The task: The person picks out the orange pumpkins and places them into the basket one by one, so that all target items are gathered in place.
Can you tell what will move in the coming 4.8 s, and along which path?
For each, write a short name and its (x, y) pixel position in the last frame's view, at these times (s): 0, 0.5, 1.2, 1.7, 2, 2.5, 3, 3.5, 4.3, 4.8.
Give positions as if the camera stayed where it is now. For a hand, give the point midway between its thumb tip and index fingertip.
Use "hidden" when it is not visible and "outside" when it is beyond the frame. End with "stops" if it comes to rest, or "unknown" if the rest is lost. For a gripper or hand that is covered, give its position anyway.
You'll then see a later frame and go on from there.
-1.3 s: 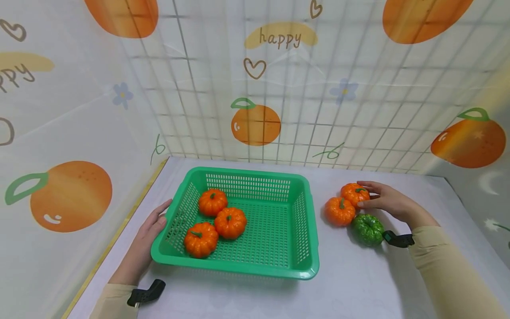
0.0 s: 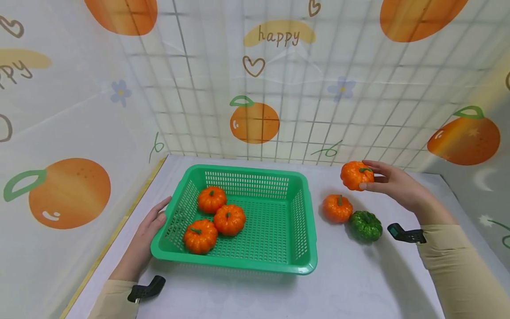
small orange pumpkin: (357, 175) (339, 171) (314, 174) (292, 181) (282, 186) (270, 192) (267, 196) (259, 200) stops
right hand: (359, 173) (341, 169) (315, 171) (294, 178) (283, 183) (269, 191) (266, 196) (260, 200) stops

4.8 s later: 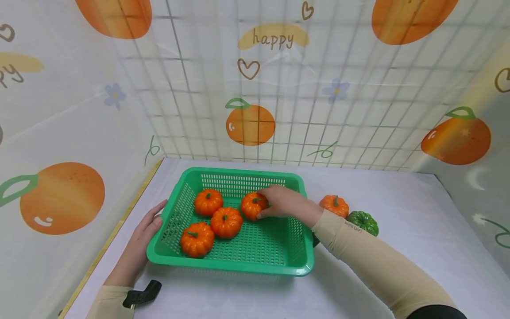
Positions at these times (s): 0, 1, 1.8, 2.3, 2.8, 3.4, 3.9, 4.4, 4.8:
small orange pumpkin: (334, 207) (334, 207) (334, 207) (334, 207) (334, 207) (333, 207) (333, 206) (334, 198) (332, 190)
right hand: (255, 205) (282, 184) (318, 192) (332, 194) (334, 197) (331, 205) (331, 205) (335, 198) (334, 190)

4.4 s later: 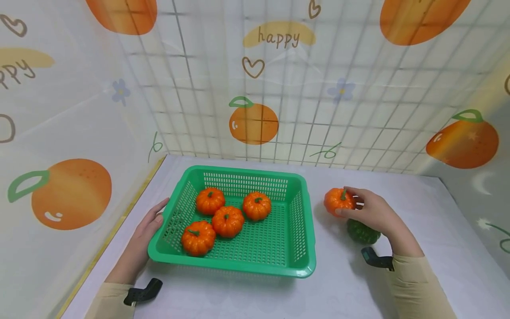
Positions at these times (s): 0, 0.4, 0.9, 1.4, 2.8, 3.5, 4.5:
small orange pumpkin: (339, 202) (338, 195) (320, 190) (296, 196) (261, 230) (256, 238) (256, 238)
right hand: (338, 199) (337, 192) (318, 187) (294, 194) (258, 229) (254, 235) (254, 237)

